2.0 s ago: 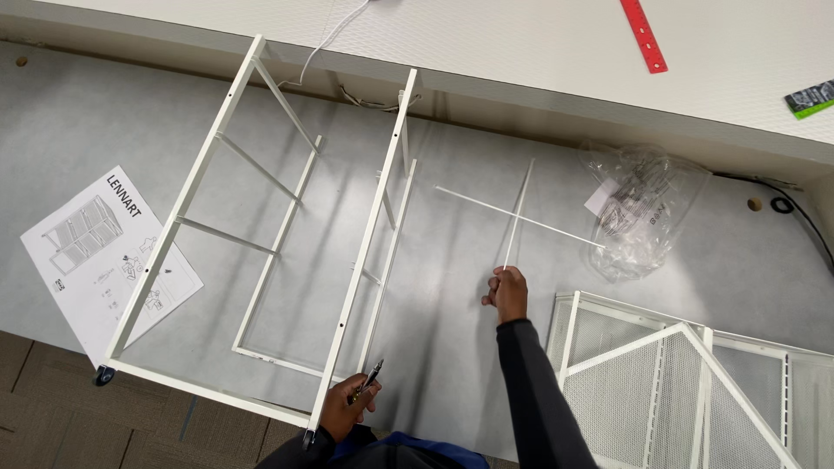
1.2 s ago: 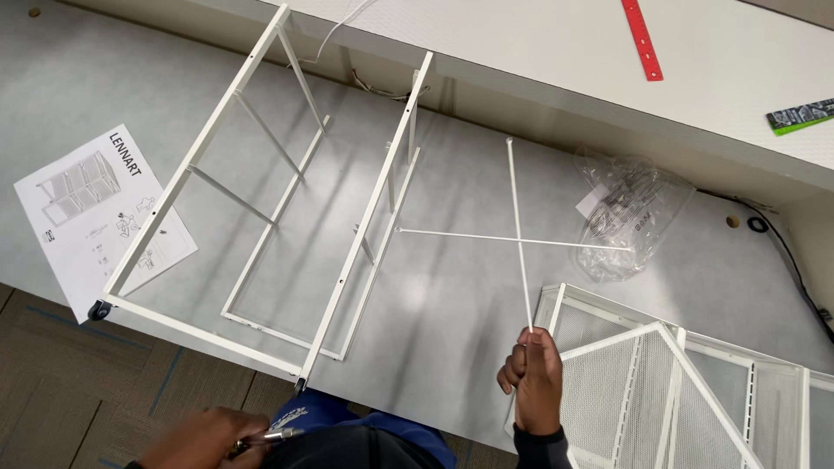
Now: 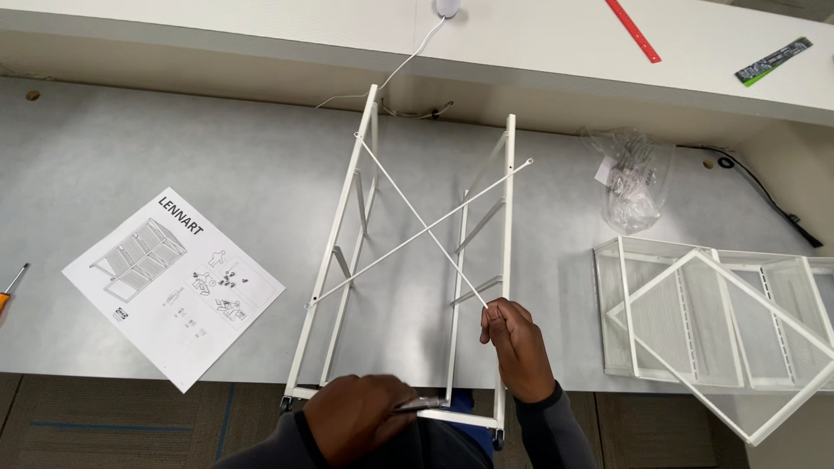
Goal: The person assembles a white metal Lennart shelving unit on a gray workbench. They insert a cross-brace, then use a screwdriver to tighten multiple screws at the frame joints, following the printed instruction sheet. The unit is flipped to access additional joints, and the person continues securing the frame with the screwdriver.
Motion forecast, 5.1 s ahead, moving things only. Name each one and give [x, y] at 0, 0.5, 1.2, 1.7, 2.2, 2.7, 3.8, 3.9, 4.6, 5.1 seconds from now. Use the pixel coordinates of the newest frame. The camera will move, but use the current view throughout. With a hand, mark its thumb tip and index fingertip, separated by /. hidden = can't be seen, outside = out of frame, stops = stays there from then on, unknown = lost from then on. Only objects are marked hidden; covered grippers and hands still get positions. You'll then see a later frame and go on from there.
black and yellow-green screwdriver: [417, 405] [317, 293] [316, 295] [314, 295] [278, 280] [322, 331] [407, 329] [409, 328] [394, 326] [378, 327]
left hand: [415, 416]/[405, 416] [324, 298]/[326, 268] [325, 297]/[313, 301] [326, 299]/[312, 298] [290, 272]/[293, 288] [299, 303]/[325, 312] [249, 306]/[234, 295] [249, 302]/[240, 296] [262, 291]/[259, 289] [294, 292]/[289, 289]
right hand: [494, 309]/[484, 335] [479, 303]/[475, 325] [478, 304]/[479, 301] [480, 297]/[479, 289] [484, 298]/[496, 284] [332, 363]/[344, 324] [402, 360]/[408, 337] [404, 361]/[411, 338] [392, 357]/[410, 331] [385, 356]/[404, 328]

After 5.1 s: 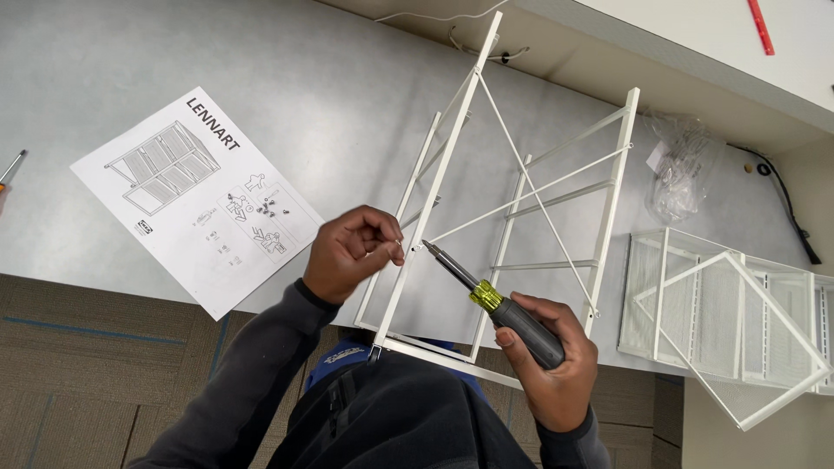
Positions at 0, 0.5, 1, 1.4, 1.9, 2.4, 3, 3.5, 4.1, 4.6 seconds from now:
white metal cross-brace: [536, 191] [536, 191] [536, 191] [536, 191] [540, 190] [541, 191] [541, 190] [542, 191] [546, 192] [550, 202]
black and yellow-green screwdriver: [490, 298] [495, 302] [494, 312] [493, 300] [494, 275] [490, 275] [483, 270] [470, 242] [449, 228] [445, 222]
small metal screw: [397, 244] [422, 252] [424, 248] [426, 244] [429, 241] [423, 244] [417, 244] [414, 242] [416, 241] [417, 250]
left hand: [395, 245]/[391, 241] [416, 255]/[425, 250] [418, 275]/[441, 271] [419, 258]/[445, 248] [421, 241]/[444, 216] [415, 245]/[436, 218] [411, 247]/[429, 218] [411, 243]/[424, 222] [416, 241]/[421, 215] [405, 227]/[418, 213]
right hand: [502, 330]/[517, 303] [511, 328]/[525, 305] [500, 338]/[516, 309] [494, 325]/[509, 295] [494, 290]/[507, 270] [490, 289]/[502, 267] [486, 285]/[499, 255] [470, 254]/[471, 217] [431, 227]/[448, 207] [436, 229]/[432, 191]

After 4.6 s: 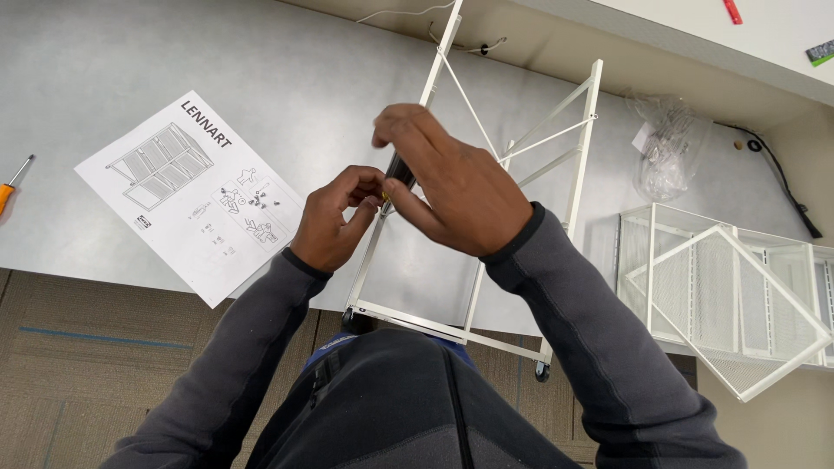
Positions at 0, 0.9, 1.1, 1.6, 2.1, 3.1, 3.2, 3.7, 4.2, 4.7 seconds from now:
black and yellow-green screwdriver: [396, 176] [391, 163] [395, 160] [404, 149] [413, 153] [397, 171] [404, 163] [397, 166] [421, 181] [532, 284]
left hand: [373, 197]/[385, 183] [390, 190]/[387, 177] [378, 184]/[396, 169] [401, 179]/[383, 144] [406, 163]/[389, 137] [386, 157]/[389, 123] [412, 184]/[388, 129] [385, 163]/[376, 124] [320, 167]/[315, 156] [286, 234]/[276, 220]
right hand: [388, 184]/[381, 147] [368, 166]/[364, 131] [367, 155]/[409, 147] [375, 144]/[408, 131] [385, 143]/[390, 119] [383, 157]/[377, 132] [384, 152]/[385, 137] [384, 160]/[382, 119] [422, 176]/[443, 132] [591, 278]/[595, 254]

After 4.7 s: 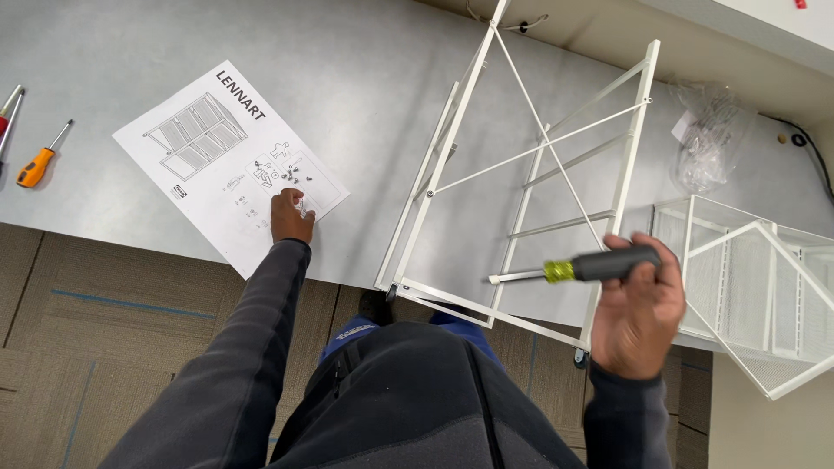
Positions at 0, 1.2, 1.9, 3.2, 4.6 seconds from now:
black and yellow-green screwdriver: [573, 270] [620, 325] [631, 253] [694, 196] [765, 76]
small metal screw: hidden hidden hidden [709, 167] [673, 71]
left hand: [311, 211]/[302, 196] [305, 200]/[305, 188] [338, 166]/[341, 151] [624, 169]/[614, 168] [629, 74]/[639, 64]
right hand: [641, 266]/[642, 242] [696, 334]/[682, 315] [699, 275]/[687, 263] [773, 215]/[748, 198] [798, 77]/[813, 63]

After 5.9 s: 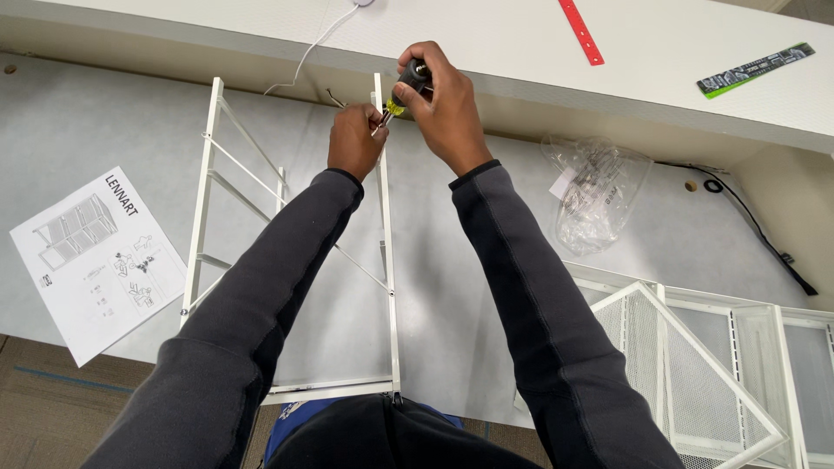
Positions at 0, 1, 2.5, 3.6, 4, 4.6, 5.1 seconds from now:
black and yellow-green screwdriver: [403, 95] [375, 86] [379, 81] [389, 79] stops
left hand: [382, 129]/[381, 131] [384, 142]/[378, 134] [401, 364]/[411, 363] [343, 380]/[358, 378] [332, 377]/[349, 376] [321, 374]/[340, 372] [319, 366]/[336, 365]
right hand: [401, 89]/[402, 69] [365, 80]/[365, 60] [359, 49]/[373, 55] [386, 50]/[388, 42] [374, 54]/[408, 37] [380, 44]/[424, 37] [394, 53]/[400, 35]

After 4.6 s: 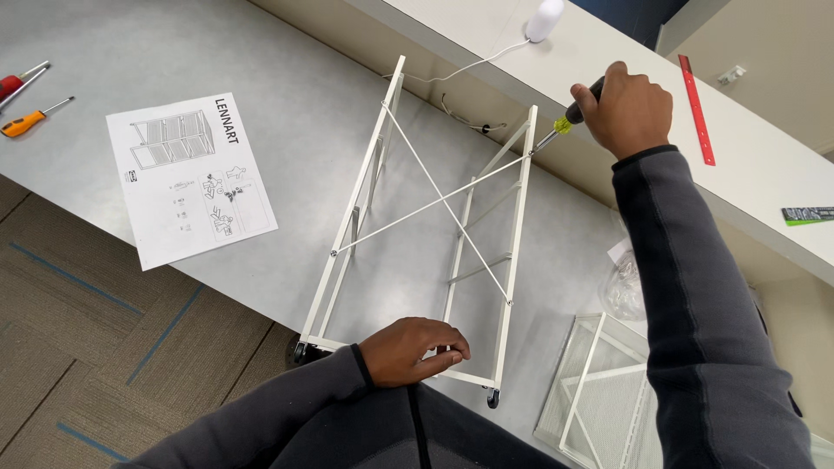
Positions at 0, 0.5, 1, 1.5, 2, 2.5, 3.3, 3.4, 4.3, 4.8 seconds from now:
black and yellow-green screwdriver: [568, 119] [567, 115] [569, 116] [569, 122] [568, 123] [569, 117] [559, 123] [566, 130] [557, 284] [537, 323]
left hand: [458, 355]/[466, 359] [455, 348]/[462, 351] [453, 342]/[459, 348] [450, 341]/[456, 347] [449, 338]/[455, 345] [450, 337]/[457, 339] [444, 317]/[448, 316] [440, 317]/[447, 314] [227, 204]/[233, 203] [243, 221]/[240, 214]
right hand: [575, 86]/[614, 94] [584, 98]/[594, 85] [572, 102]/[597, 84] [573, 93]/[609, 105] [573, 95]/[608, 100] [577, 111]/[597, 87] [545, 120]/[567, 125] [556, 124]/[572, 122] [605, 295]/[571, 284] [580, 335]/[547, 321]

